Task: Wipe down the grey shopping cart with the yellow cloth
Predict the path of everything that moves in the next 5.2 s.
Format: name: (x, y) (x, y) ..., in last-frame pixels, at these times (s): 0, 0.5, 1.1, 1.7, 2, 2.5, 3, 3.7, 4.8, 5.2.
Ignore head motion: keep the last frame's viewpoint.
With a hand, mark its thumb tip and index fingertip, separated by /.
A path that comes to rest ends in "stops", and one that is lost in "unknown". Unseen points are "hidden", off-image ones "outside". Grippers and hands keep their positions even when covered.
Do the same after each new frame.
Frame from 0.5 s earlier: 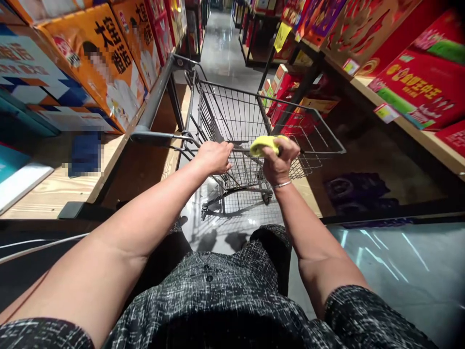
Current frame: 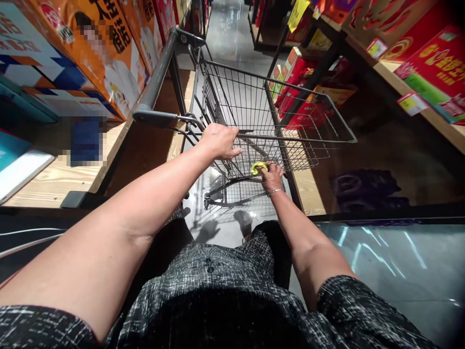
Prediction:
grey wire shopping cart: (253, 128) (250, 121) (247, 117) (249, 119) (255, 120) (270, 127) (275, 128) (286, 132) (254, 128) (239, 130)
yellow cloth: (259, 169) (279, 125) (314, 127) (268, 126) (285, 130) (293, 146) (277, 194) (294, 156) (254, 147) (230, 171)
left hand: (241, 150)/(232, 138) (237, 140)/(229, 130) (232, 136)/(222, 128) (233, 140)/(221, 129) (237, 128)/(225, 125) (251, 118)/(243, 118) (244, 118)/(238, 118) (241, 116)/(233, 116) (212, 106)/(202, 111) (202, 116)/(197, 114)
right hand: (261, 175)/(256, 168) (274, 132)/(273, 120) (312, 138)/(311, 127) (269, 139)/(263, 122) (285, 147)/(281, 130) (291, 160)/(289, 144) (277, 199)/(273, 199) (293, 165)/(292, 152) (261, 158)/(252, 144) (227, 185)/(219, 183)

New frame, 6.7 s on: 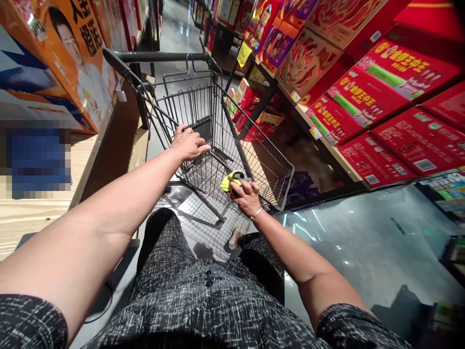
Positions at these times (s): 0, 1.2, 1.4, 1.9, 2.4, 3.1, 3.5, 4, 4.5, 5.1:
grey wire shopping cart: (217, 141) (230, 152) (228, 149) (218, 140) (205, 136) (201, 136) (202, 137) (205, 140) (210, 141) (214, 139)
yellow cloth: (232, 181) (236, 208) (257, 183) (241, 195) (224, 188) (201, 178) (223, 207) (213, 180) (207, 189) (226, 181)
left hand: (211, 147)/(203, 149) (212, 146)/(207, 146) (213, 145)/(206, 145) (200, 136)/(193, 136) (196, 142)/(195, 144) (198, 141)/(199, 141) (200, 142)/(200, 142) (209, 156)/(207, 156) (220, 165)/(219, 165) (221, 172)/(220, 172)
right hand: (232, 195)/(226, 192) (241, 211)/(233, 206) (261, 194)/(256, 180) (248, 201)/(239, 198) (191, 181)/(191, 183) (199, 191)/(199, 189) (222, 225)/(224, 223) (216, 189)/(209, 188) (202, 200)/(201, 198) (227, 200)/(216, 189)

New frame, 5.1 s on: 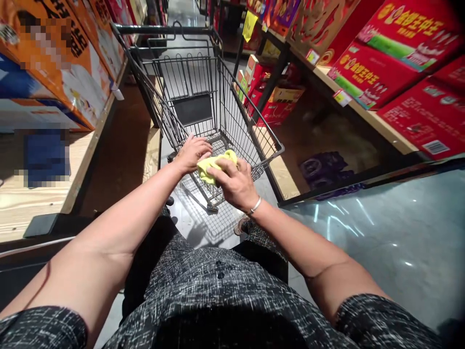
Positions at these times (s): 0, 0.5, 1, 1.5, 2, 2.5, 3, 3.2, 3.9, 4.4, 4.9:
grey wire shopping cart: (201, 121) (204, 121) (209, 120) (213, 116) (212, 113) (204, 115) (198, 111) (198, 111) (194, 110) (187, 116) (187, 123)
yellow cloth: (216, 166) (255, 155) (225, 164) (211, 192) (239, 150) (247, 143) (222, 160) (212, 176) (218, 157) (216, 184) (200, 169)
left hand: (212, 157)/(214, 158) (213, 164)/(211, 167) (203, 149)/(208, 164) (204, 150)/(198, 162) (207, 154)/(211, 149) (206, 162)/(209, 159) (213, 152)/(212, 156) (207, 150)/(207, 156) (188, 150)/(192, 159) (173, 161)/(177, 169) (173, 169)/(175, 176)
right hand: (219, 186)/(206, 175) (260, 166)/(250, 156) (225, 180)/(218, 165) (214, 201)/(209, 203) (235, 164)/(228, 154) (253, 157)/(245, 144) (219, 172)/(211, 171) (215, 183)/(208, 184) (215, 166)/(212, 166) (222, 191)/(215, 193) (202, 181)/(190, 173)

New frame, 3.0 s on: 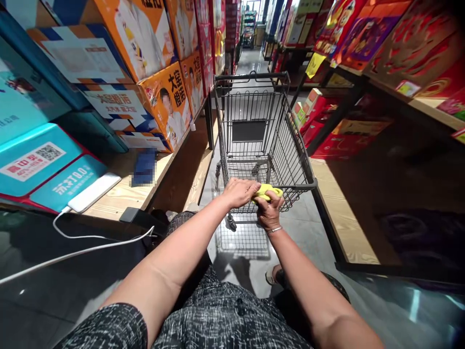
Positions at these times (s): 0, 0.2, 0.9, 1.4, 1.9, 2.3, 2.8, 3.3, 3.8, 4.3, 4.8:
grey wire shopping cart: (253, 145) (252, 145) (249, 144) (242, 149) (241, 155) (243, 155) (251, 152) (251, 149) (247, 158) (263, 165) (290, 172)
yellow cloth: (267, 192) (252, 204) (262, 188) (256, 216) (243, 198) (290, 197) (263, 223) (299, 193) (291, 153) (303, 163) (303, 192)
left hand: (259, 185)/(257, 187) (254, 181)/(252, 186) (236, 178)/(237, 186) (222, 186)/(222, 193) (220, 193)/(220, 199) (224, 193)/(218, 199) (263, 201)/(261, 202) (260, 207)/(259, 202) (260, 223)/(259, 214) (253, 209)/(251, 212) (257, 204)/(263, 204)
right hand: (261, 204)/(253, 201) (254, 213)/(247, 211) (258, 196)/(255, 196) (261, 226)/(253, 225) (243, 210)/(233, 200) (289, 208)/(279, 197) (268, 236)/(259, 233) (292, 204)/(297, 196) (289, 161)/(281, 159) (302, 173)/(294, 166) (297, 201)/(302, 191)

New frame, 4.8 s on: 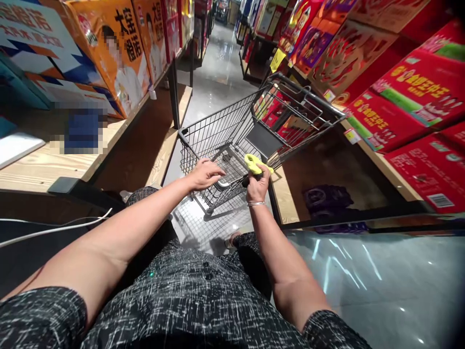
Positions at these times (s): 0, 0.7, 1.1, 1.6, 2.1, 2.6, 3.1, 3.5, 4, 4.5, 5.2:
grey wire shopping cart: (246, 147) (258, 155) (258, 156) (259, 155) (256, 158) (253, 158) (248, 158) (249, 158) (246, 157) (244, 159) (242, 156)
yellow cloth: (254, 165) (211, 200) (225, 190) (218, 202) (235, 175) (224, 171) (293, 169) (231, 178) (213, 193) (217, 191) (256, 174)
left hand: (217, 175)/(222, 176) (212, 169)/(207, 175) (208, 168)/(205, 175) (199, 169)/(205, 171) (198, 165)/(208, 159) (199, 164)/(199, 169) (201, 163)/(203, 156) (200, 164)/(195, 169) (190, 162)/(184, 163) (207, 166)/(205, 165) (203, 163)/(205, 153)
right hand: (250, 172)/(253, 164) (214, 211)/(207, 210) (225, 201)/(217, 193) (221, 209)/(213, 206) (232, 189)/(224, 181) (229, 182)/(217, 170) (282, 182)/(285, 167) (227, 188)/(219, 183) (214, 201)/(208, 198) (216, 198)/(211, 196) (247, 182)/(242, 178)

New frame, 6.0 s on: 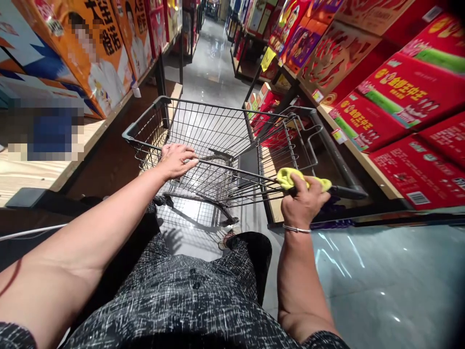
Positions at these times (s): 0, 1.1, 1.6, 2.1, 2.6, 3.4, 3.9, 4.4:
grey wire shopping cart: (229, 157) (230, 156) (228, 155) (223, 155) (224, 151) (219, 155) (219, 151) (218, 149)
yellow cloth: (300, 181) (269, 176) (210, 198) (268, 189) (214, 199) (257, 186) (338, 192) (321, 179)
left hand: (198, 162)/(199, 159) (216, 179)/(225, 160) (202, 175)/(219, 159) (200, 169)/(207, 151) (203, 167)/(207, 152) (223, 184)/(236, 163) (221, 182)/(232, 164) (223, 176)/(228, 159)
right hand: (288, 193)/(285, 175) (259, 189)/(256, 175) (208, 203)/(207, 203) (253, 196)/(250, 191) (214, 207)/(211, 207) (257, 199)/(245, 191) (319, 206)/(316, 189) (328, 196)/(310, 180)

